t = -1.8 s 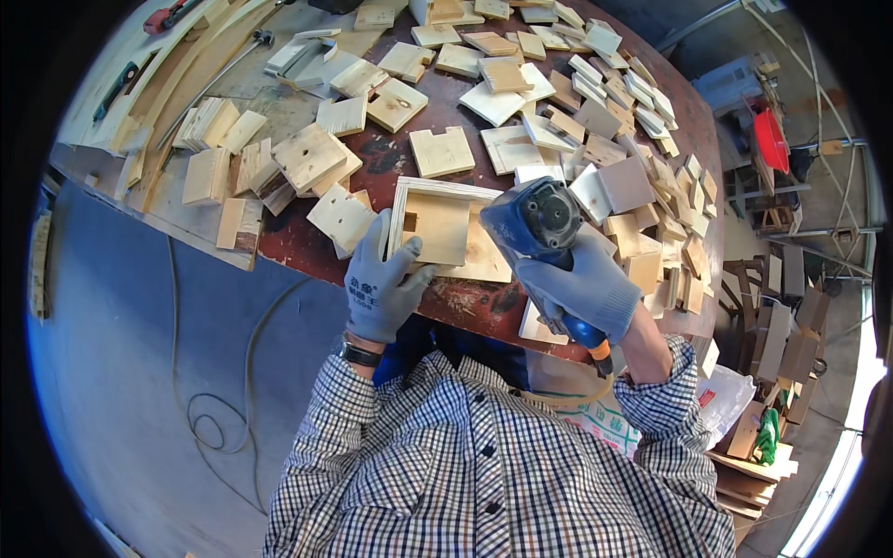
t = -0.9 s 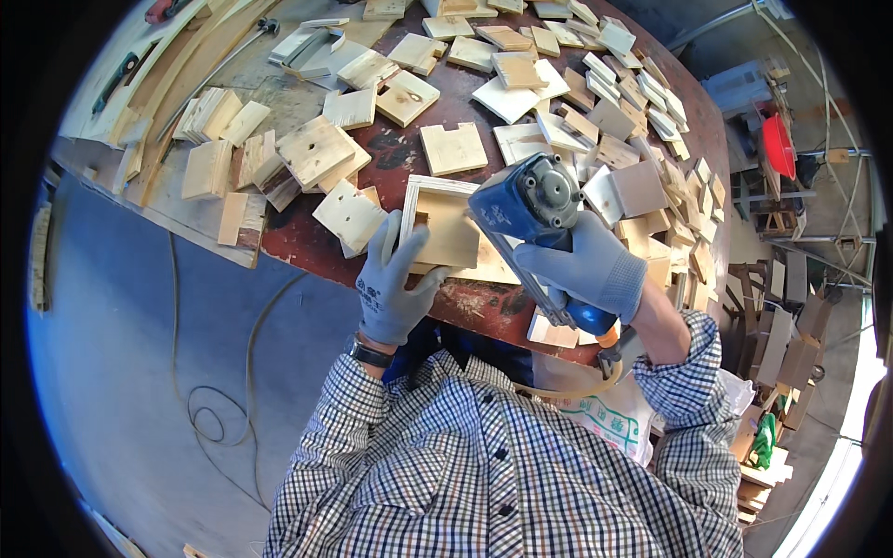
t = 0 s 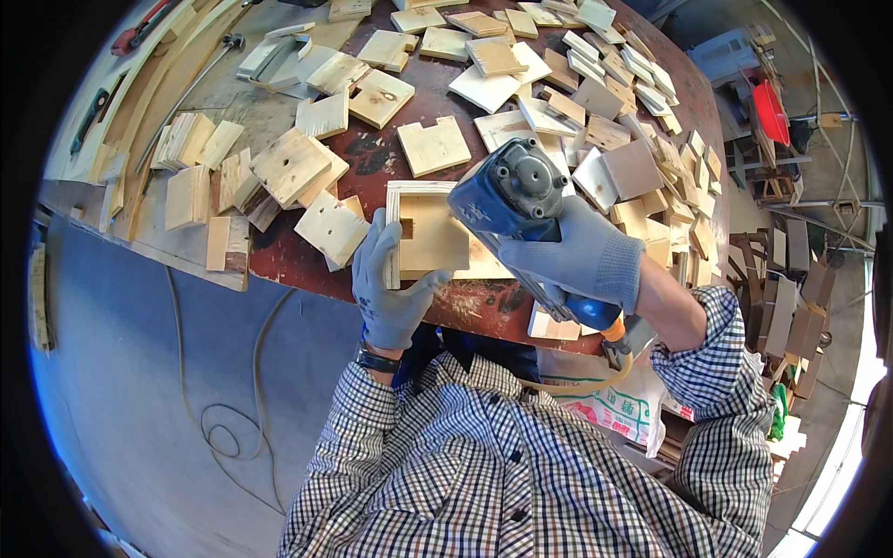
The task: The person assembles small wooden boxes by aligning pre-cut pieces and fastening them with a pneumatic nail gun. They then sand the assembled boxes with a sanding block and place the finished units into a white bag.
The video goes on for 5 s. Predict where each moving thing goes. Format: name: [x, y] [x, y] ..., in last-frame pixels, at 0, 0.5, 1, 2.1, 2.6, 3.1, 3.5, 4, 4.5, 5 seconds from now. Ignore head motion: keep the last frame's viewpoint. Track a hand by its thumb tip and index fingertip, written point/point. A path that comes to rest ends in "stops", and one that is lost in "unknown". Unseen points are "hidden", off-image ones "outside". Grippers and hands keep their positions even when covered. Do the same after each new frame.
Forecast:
blue pneumatic nail gun: [516, 206] [516, 214] [507, 214] [508, 241] [691, 367] [677, 362] [672, 354] [670, 355] stops
layered wooden box block: [433, 234] [434, 237] [433, 232] [430, 225] [449, 249] stops
square two-tone wood piece: [554, 321] [554, 321] [554, 321] [554, 321] [554, 321] [560, 309] [418, 250] [454, 259] [444, 233] [426, 226]
left hand: [443, 270]/[395, 227] [449, 274]/[395, 232] [446, 262]/[397, 222] [451, 258]/[396, 216] [518, 320]/[541, 282] [535, 329]/[558, 276] [391, 255]/[407, 216] [390, 247]/[437, 211] [400, 223]/[440, 209] [392, 237]/[437, 248]
right hand: [507, 262]/[506, 245] [505, 252]/[518, 264] [503, 260]/[509, 260] [506, 295]/[503, 279] [656, 384]/[663, 370] [648, 382]/[662, 368] [641, 378]/[650, 363] [638, 377]/[648, 366] [636, 378]/[644, 367] [635, 374]/[639, 367]

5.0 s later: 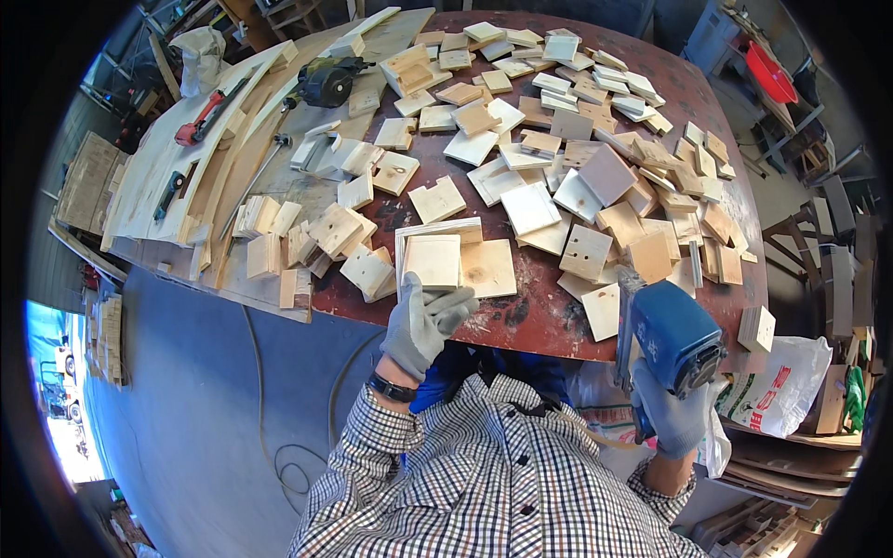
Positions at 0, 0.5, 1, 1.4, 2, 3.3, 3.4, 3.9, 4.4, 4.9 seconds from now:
blue pneumatic nail gun: [671, 339] [673, 336] [668, 338] [641, 326] [618, 315] [587, 288] [569, 276] [489, 228] [476, 216] [477, 213]
left hand: [407, 273]/[453, 283] [462, 311]/[459, 274] [453, 288]/[428, 244] [445, 295]/[420, 247] [442, 298]/[402, 240] [449, 298]/[421, 263] [451, 296]/[422, 265] [453, 292]/[426, 264] [452, 294]/[426, 264] [451, 296]/[418, 262]
right hand: [642, 367]/[647, 359] [644, 366]/[649, 355] [640, 369]/[646, 358] [616, 359]/[623, 342] [591, 352]/[599, 341] [565, 330]/[573, 317] [553, 314]/[560, 300] [484, 264]/[487, 259] [468, 255]/[478, 243] [469, 252]/[478, 236]

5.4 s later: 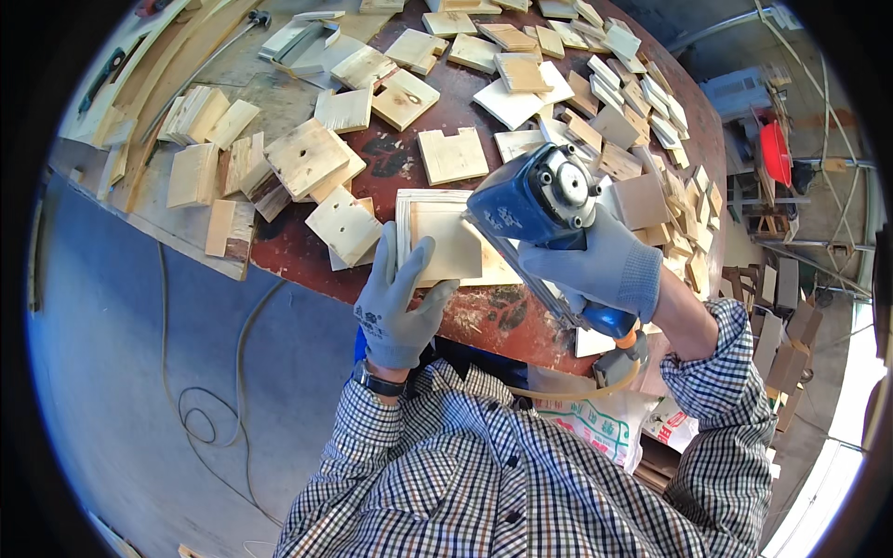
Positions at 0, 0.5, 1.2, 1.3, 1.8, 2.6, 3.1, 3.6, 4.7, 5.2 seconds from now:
blue pneumatic nail gun: [537, 212] [539, 211] [501, 262] [502, 264] [506, 267] [616, 304] [570, 224] [640, 275] stops
layered wooden box block: [445, 246] [445, 235] [432, 236] [432, 239] [428, 232] [430, 215] [487, 271] [481, 312] [479, 324] [498, 314]
square two-tone wood piece: [446, 241] [446, 232] [433, 230] [433, 232] [430, 225] [431, 204] hidden hidden hidden hidden
dark gray sanding block: [619, 363] [619, 363] [619, 363] [619, 363] [619, 363] [619, 363] [619, 363] [619, 363] [613, 335] [574, 371]
left hand: [452, 282]/[427, 236] [448, 271]/[412, 223] [453, 272]/[391, 223] [454, 273]/[391, 225] [444, 265]/[389, 219] [434, 261]/[465, 228] [487, 312]/[481, 237] [412, 356]/[445, 261] [403, 357]/[460, 275] [483, 342]/[487, 254]
right hand: [527, 264]/[522, 234] [528, 257]/[525, 249] [497, 298]/[497, 290] [496, 301]/[496, 297] [495, 298]/[494, 286] [580, 326]/[618, 286] [528, 219]/[565, 195] [548, 346]/[549, 269] [602, 338]/[633, 337] [570, 442]/[633, 364]

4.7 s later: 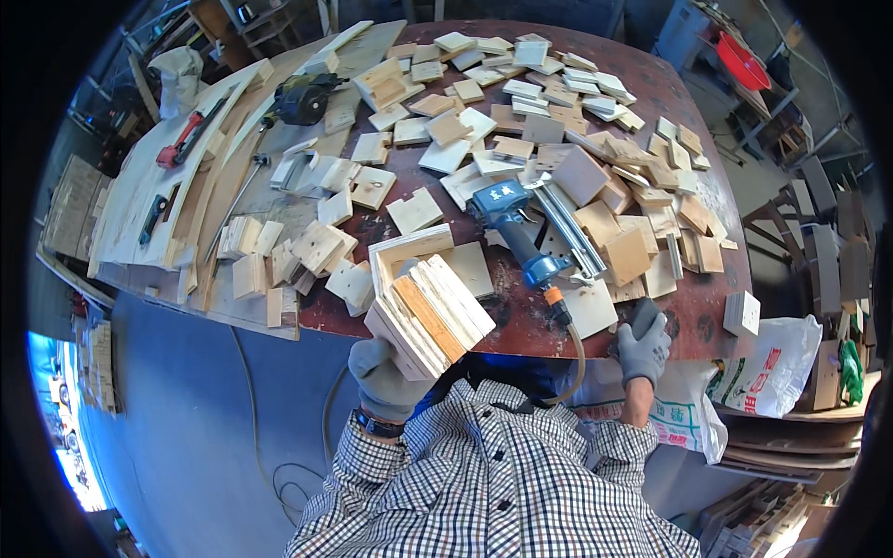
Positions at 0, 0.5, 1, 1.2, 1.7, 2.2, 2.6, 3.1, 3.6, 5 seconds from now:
layered wooden box block: [430, 318] [433, 302] [424, 335] [419, 345] [424, 330] [419, 333] [392, 309] [381, 313] [400, 332] [397, 344]
dark gray sanding block: [642, 321] [485, 321] [484, 273] [502, 287] [473, 279] [436, 295] [427, 305] [443, 362] [452, 239] [414, 305]
left hand: [370, 346]/[408, 286] [401, 314]/[425, 267] [375, 334]/[403, 268] [360, 353]/[399, 271] [361, 312]/[409, 274] [372, 309]/[413, 276] [387, 306]/[369, 274] [342, 305]/[355, 277] [332, 328]/[374, 287] [345, 314]/[385, 282]
right hand: [628, 327]/[665, 316] [502, 391]/[512, 292] [477, 316]/[492, 233] [502, 326]/[527, 238] [490, 330]/[488, 251] [464, 343]/[444, 263] [451, 350]/[436, 275] [467, 398]/[447, 332] [459, 289]/[458, 202] [446, 351]/[409, 285]

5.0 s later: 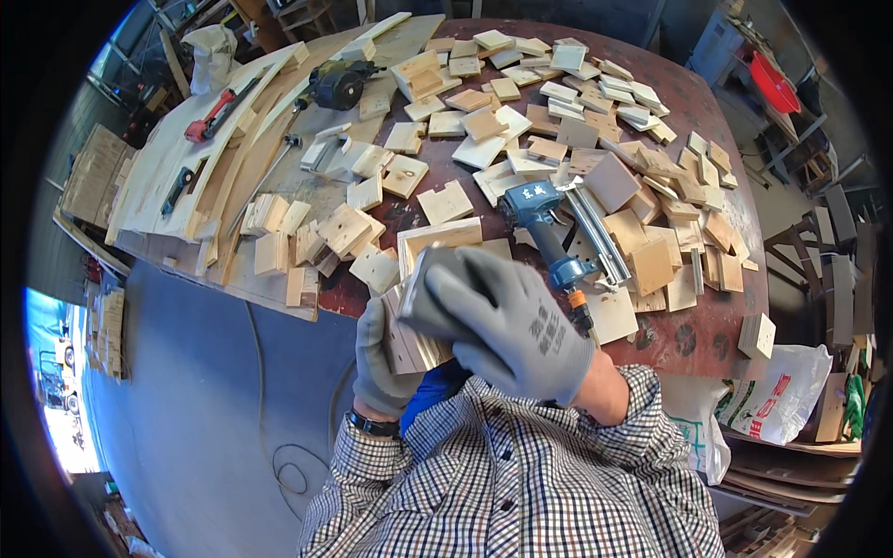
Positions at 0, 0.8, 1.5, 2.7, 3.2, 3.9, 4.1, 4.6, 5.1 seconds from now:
layered wooden box block: [414, 335] [416, 325] [385, 300] [369, 319] [400, 338] [394, 338] [393, 335] [403, 336] [408, 329]
dark gray sanding block: [440, 296] [436, 267] [501, 310] [403, 310] [468, 255] [454, 259] [438, 267] [419, 276] [398, 285]
left hand: [365, 301]/[407, 272] [347, 313]/[392, 285] [338, 302]/[385, 274] [360, 332]/[384, 296] [431, 381]/[361, 281] [407, 381]/[363, 284] [361, 350]/[373, 290] [343, 328]/[384, 293] [349, 300]/[403, 270]
right hand: [465, 345]/[435, 276] [467, 315]/[450, 228] [512, 343]/[504, 260] [428, 356]/[419, 274] [486, 302]/[466, 227] [477, 309]/[459, 233] [461, 321]/[460, 228] [455, 324]/[439, 241] [444, 332]/[398, 273]

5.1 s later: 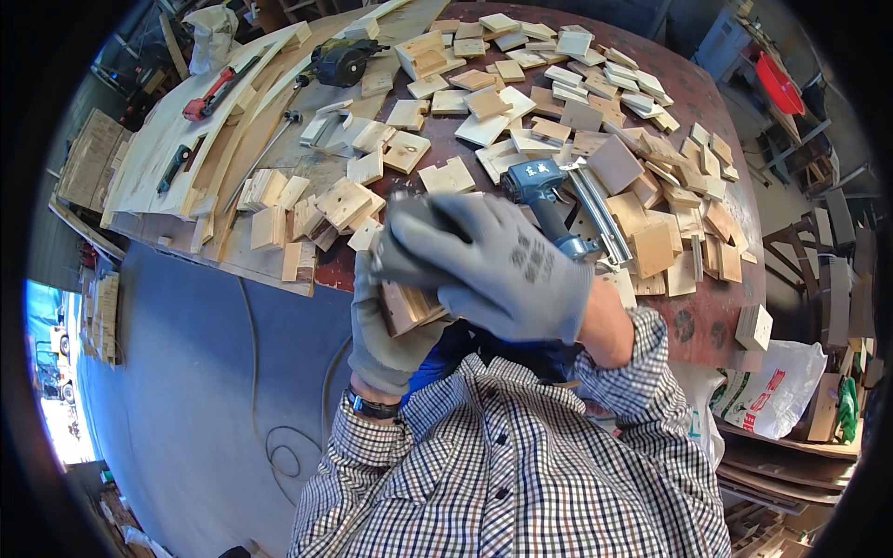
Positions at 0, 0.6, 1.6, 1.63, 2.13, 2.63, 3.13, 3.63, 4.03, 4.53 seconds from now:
layered wooden box block: [412, 300] [382, 264] [402, 260] [397, 264] [398, 280] [383, 274] [376, 278] [415, 296] [384, 307] [424, 308]
dark gray sanding block: [407, 248] [425, 231] [463, 200] [474, 200] [440, 214] [427, 249] [434, 237] [482, 197] [484, 341] [482, 285]
left hand: [353, 267]/[409, 240] [431, 280]/[373, 232] [378, 262]/[400, 230] [370, 263]/[400, 231] [381, 275]/[435, 261] [430, 299]/[437, 253] [393, 281]/[405, 236] [397, 274]/[454, 254] [315, 291]/[369, 246] [359, 314]/[377, 265]
right hand: [452, 300]/[409, 234] [439, 278]/[440, 202] [466, 250]/[475, 177] [478, 239]/[488, 170] [464, 266]/[454, 176] [455, 297]/[454, 204] [450, 291]/[454, 201] [487, 225]/[497, 160] [492, 348]/[484, 278] [492, 319]/[485, 237]

